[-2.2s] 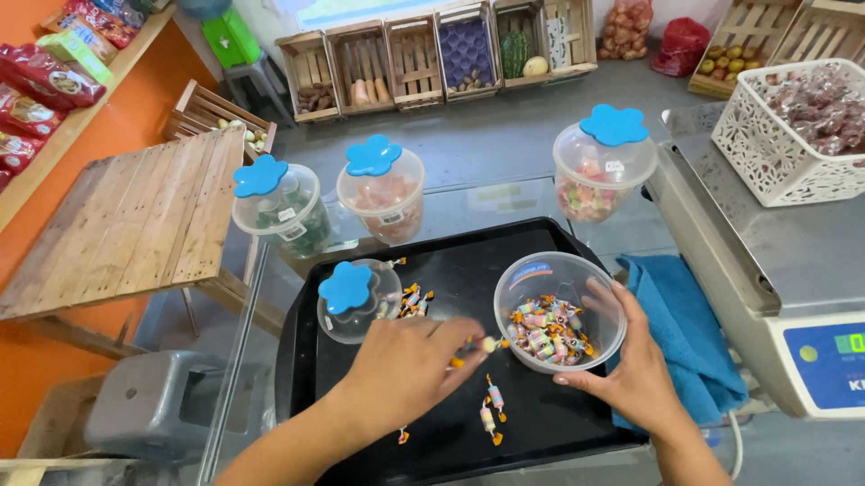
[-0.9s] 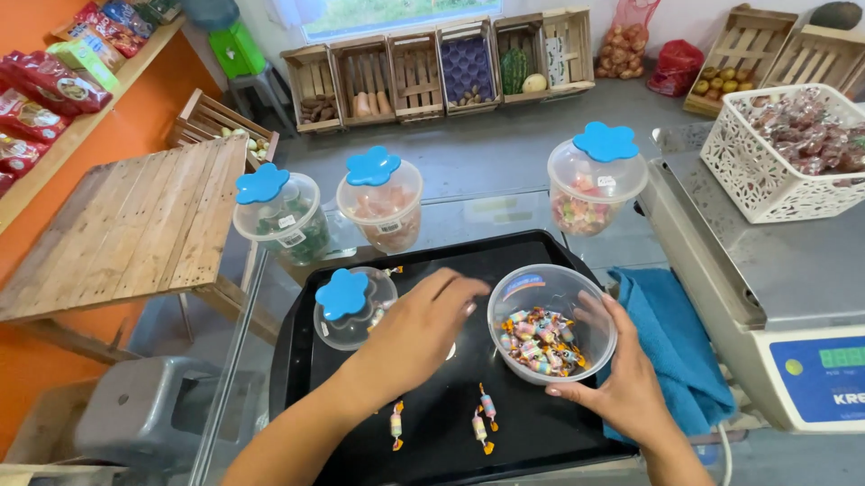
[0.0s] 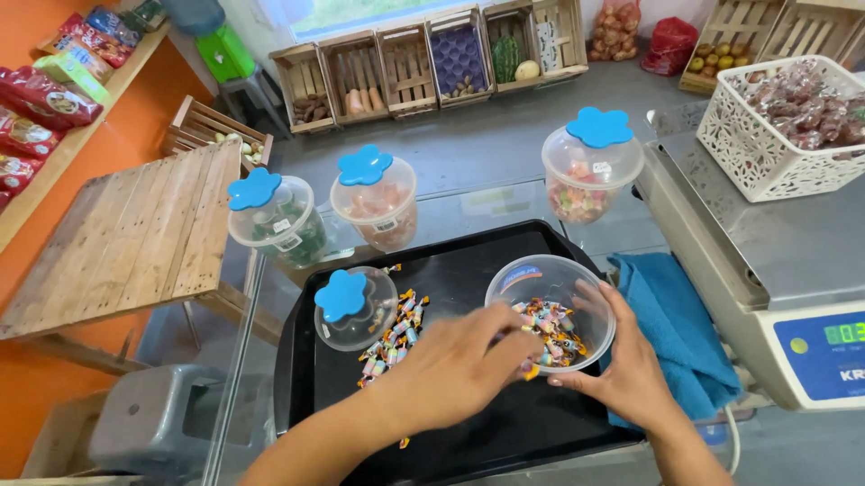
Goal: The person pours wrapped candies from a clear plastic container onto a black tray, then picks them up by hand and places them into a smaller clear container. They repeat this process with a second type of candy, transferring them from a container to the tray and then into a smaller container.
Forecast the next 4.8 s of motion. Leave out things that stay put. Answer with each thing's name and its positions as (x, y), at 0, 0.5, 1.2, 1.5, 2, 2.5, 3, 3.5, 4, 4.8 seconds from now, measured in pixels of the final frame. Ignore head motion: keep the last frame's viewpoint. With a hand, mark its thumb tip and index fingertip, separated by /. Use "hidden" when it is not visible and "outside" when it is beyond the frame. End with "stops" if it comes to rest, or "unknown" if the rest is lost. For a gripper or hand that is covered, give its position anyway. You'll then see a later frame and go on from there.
clear plastic tub for multicolored candies: (550, 317) (570, 322) (548, 316) (548, 318) (548, 315) (549, 316) (548, 315) (567, 321) (570, 324) (548, 318)
left hand: (522, 369)/(533, 346) (540, 315)/(560, 298) (418, 353)/(425, 313) (416, 348)/(422, 327) (420, 339)/(434, 320) (419, 345)/(432, 325) (463, 301)/(475, 283) (537, 314)/(556, 278) (572, 306)/(565, 280) (364, 288)/(357, 274)

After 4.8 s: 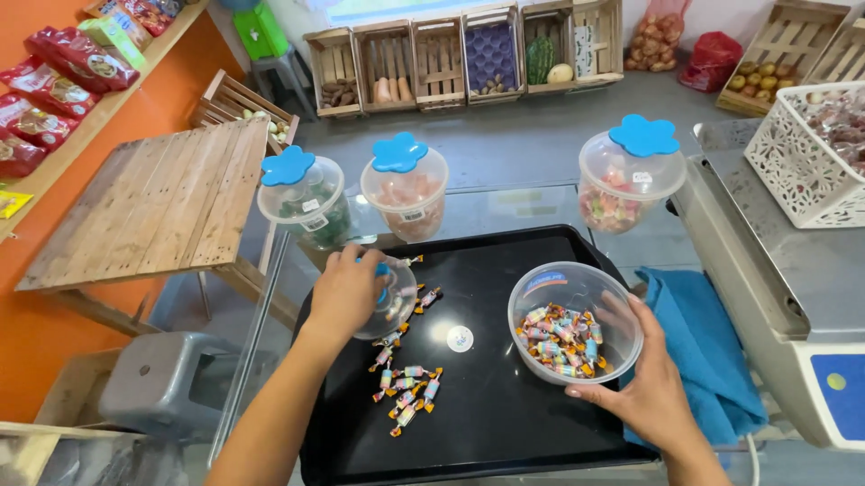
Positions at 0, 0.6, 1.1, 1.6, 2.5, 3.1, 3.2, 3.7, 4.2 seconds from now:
clear plastic tub for multicolored candies: (573, 327) (576, 325) (576, 326) (575, 326) (588, 331) (594, 335) (594, 335) (593, 339) (583, 331)
clear lid with blue flower handle: (380, 292) (491, 264) (503, 269) stops
multicolored wrapped candies: (562, 340) (564, 340) (565, 340) (563, 341) (570, 342) (578, 352) (579, 349) (578, 356) (567, 344)
left hand: (385, 277)/(380, 261) (490, 270)/(507, 237) (441, 262)/(449, 235) (422, 306)/(430, 295) (572, 301)/(572, 278) (599, 311)/(602, 280) (603, 304)/(599, 283) (628, 307)/(611, 295) (575, 278)/(568, 273)

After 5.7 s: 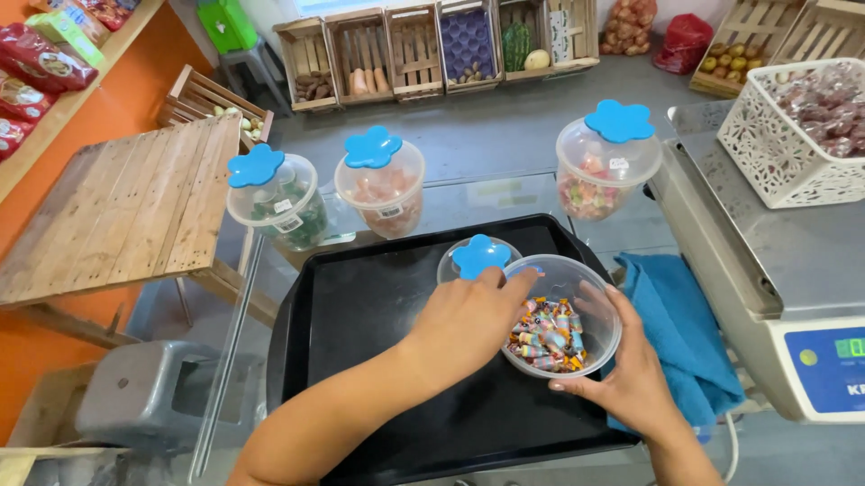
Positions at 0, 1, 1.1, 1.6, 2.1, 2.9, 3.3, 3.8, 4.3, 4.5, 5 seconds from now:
clear lid with blue flower handle: (478, 262) (478, 262) (478, 262) (478, 262) (478, 262) (478, 262) (478, 262) (478, 262) (478, 262) (478, 262) (509, 270)
left hand: (523, 306)/(530, 272) (559, 269)/(552, 274) (568, 257)/(563, 266) (579, 235)/(575, 240) (587, 250)/(590, 244) (603, 260)/(597, 242) (597, 243)/(593, 250) (576, 276)/(570, 277) (570, 287)/(560, 269) (575, 286)/(555, 263) (497, 253)/(513, 248)

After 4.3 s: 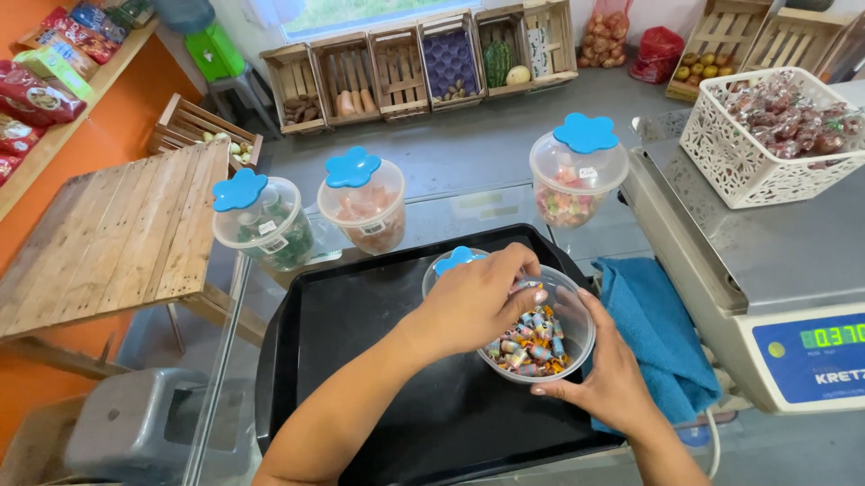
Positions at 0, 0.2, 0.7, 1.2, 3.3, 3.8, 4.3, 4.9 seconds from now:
clear plastic tub for multicolored candies: (541, 328) (540, 327) (530, 327) (605, 317) (532, 368) (532, 368) (532, 368) (522, 346)
clear lid with blue flower handle: (454, 266) (454, 266) (471, 278) (464, 285) outside (454, 474) (544, 329) (524, 316)
blue cloth: (657, 335) (657, 335) (657, 335) (657, 335) hidden outside (735, 478) (647, 333)
multicolored wrapped candies: (530, 343) (528, 342) (524, 342) (573, 328) (516, 381) (516, 381) (516, 381) (517, 352)
left hand: (539, 292)/(530, 275) (541, 291)/(525, 270) (468, 263)/(482, 258) (479, 298)/(465, 240) outside outside/(482, 451) (579, 353)/(575, 318) (535, 399)/(470, 305)
right hand: (534, 390)/(581, 289) (534, 392)/(581, 289) (535, 396)/(580, 295) (587, 379)/(689, 308) outside outside (723, 475)/(775, 432) (601, 374)/(620, 314)

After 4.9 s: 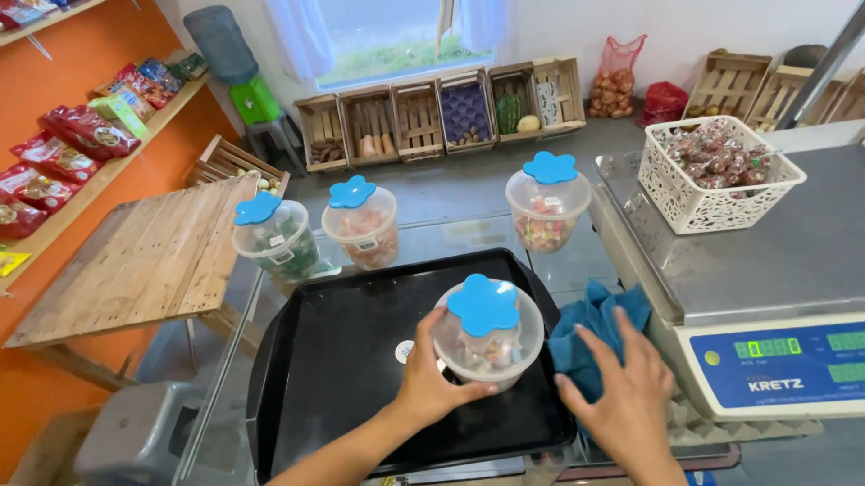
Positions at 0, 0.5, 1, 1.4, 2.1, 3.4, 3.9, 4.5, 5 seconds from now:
clear plastic tub for multicolored candies: (487, 348) (463, 221) (455, 229) stops
clear lid with blue flower handle: (487, 319) (460, 184) (460, 194) stops
clear plastic tub for orange candies: (364, 235) (364, 235) (364, 235) (358, 236) (332, 254) stops
clear lid with blue flower handle: (355, 204) (355, 204) (355, 204) (352, 208) (332, 218) stops
black tray: (409, 364) (409, 364) (409, 364) (409, 364) (409, 364) (334, 436) (281, 464) outside (392, 409)
blue cloth: (595, 337) (588, 366) (596, 364) (604, 335) (603, 352) outside outside (708, 475) (544, 402)
multicolored wrapped candies: (484, 355) (465, 233) (465, 240) stops
left hand: (491, 392)/(440, 307) (474, 235)/(423, 188) (459, 253)/(401, 217) (388, 249)/(309, 221) (326, 295)/(272, 252) outside outside outside (218, 452)/(214, 395)
right hand: (562, 380)/(579, 325) (554, 418)/(566, 351) (563, 401)/(577, 348) (628, 382)/(588, 325) (623, 389)/(628, 323) outside outside outside/(718, 462) (545, 376)/(563, 346)

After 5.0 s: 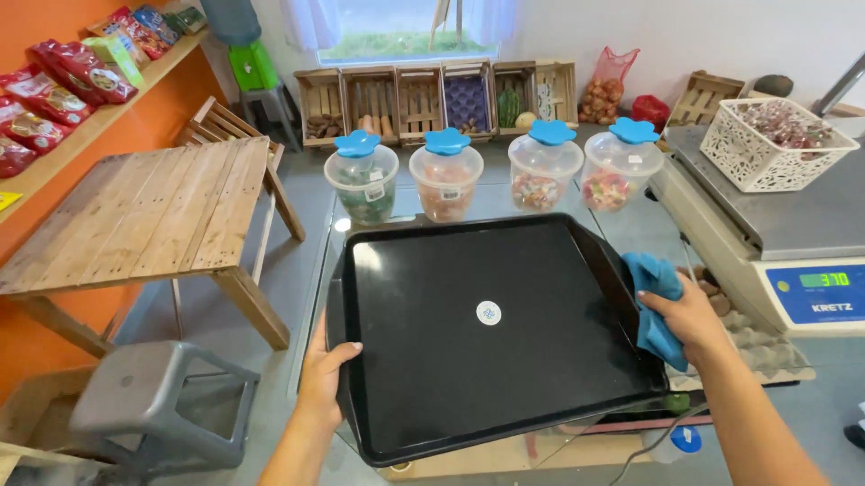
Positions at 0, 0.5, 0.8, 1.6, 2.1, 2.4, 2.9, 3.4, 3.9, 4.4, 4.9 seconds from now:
clear plastic tub for orange candies: (446, 189) (446, 189) (446, 189) (456, 186) (529, 211) (498, 231) (532, 236) (565, 235) (556, 209) (584, 219) (573, 222)
clear lid with blue flower handle: (446, 154) (446, 154) (446, 154) (452, 152) (472, 162) (478, 186) (407, 236) (382, 289) (383, 293) (402, 243) (440, 195)
black tray: (489, 327) (486, 312) (498, 305) stops
blue cloth: (655, 304) (660, 254) (656, 239) (664, 255) stops
orange wrapped candies: (446, 197) (446, 197) (446, 197) (454, 195) (524, 219) (489, 240) (484, 290) (474, 304) stops
left hand: (359, 345)/(335, 302) (357, 309)/(344, 285) (397, 270)/(361, 232) (462, 156)/(436, 133) (476, 166)/(449, 156) (473, 182)/(444, 174) (400, 226)/(375, 220) (372, 286)/(357, 274) (371, 299)/(354, 279) (400, 243)/(380, 219) (442, 199)/(427, 179)
right hand: (642, 291)/(651, 270) (662, 267)/(672, 236) (611, 275)/(620, 245) (607, 272)/(614, 253) (524, 279)/(567, 179) (485, 275)/(519, 173) (493, 285)/(461, 226) (558, 290)/(498, 256) (569, 253)/(575, 157) (584, 247)/(624, 186) (570, 255)/(611, 195)

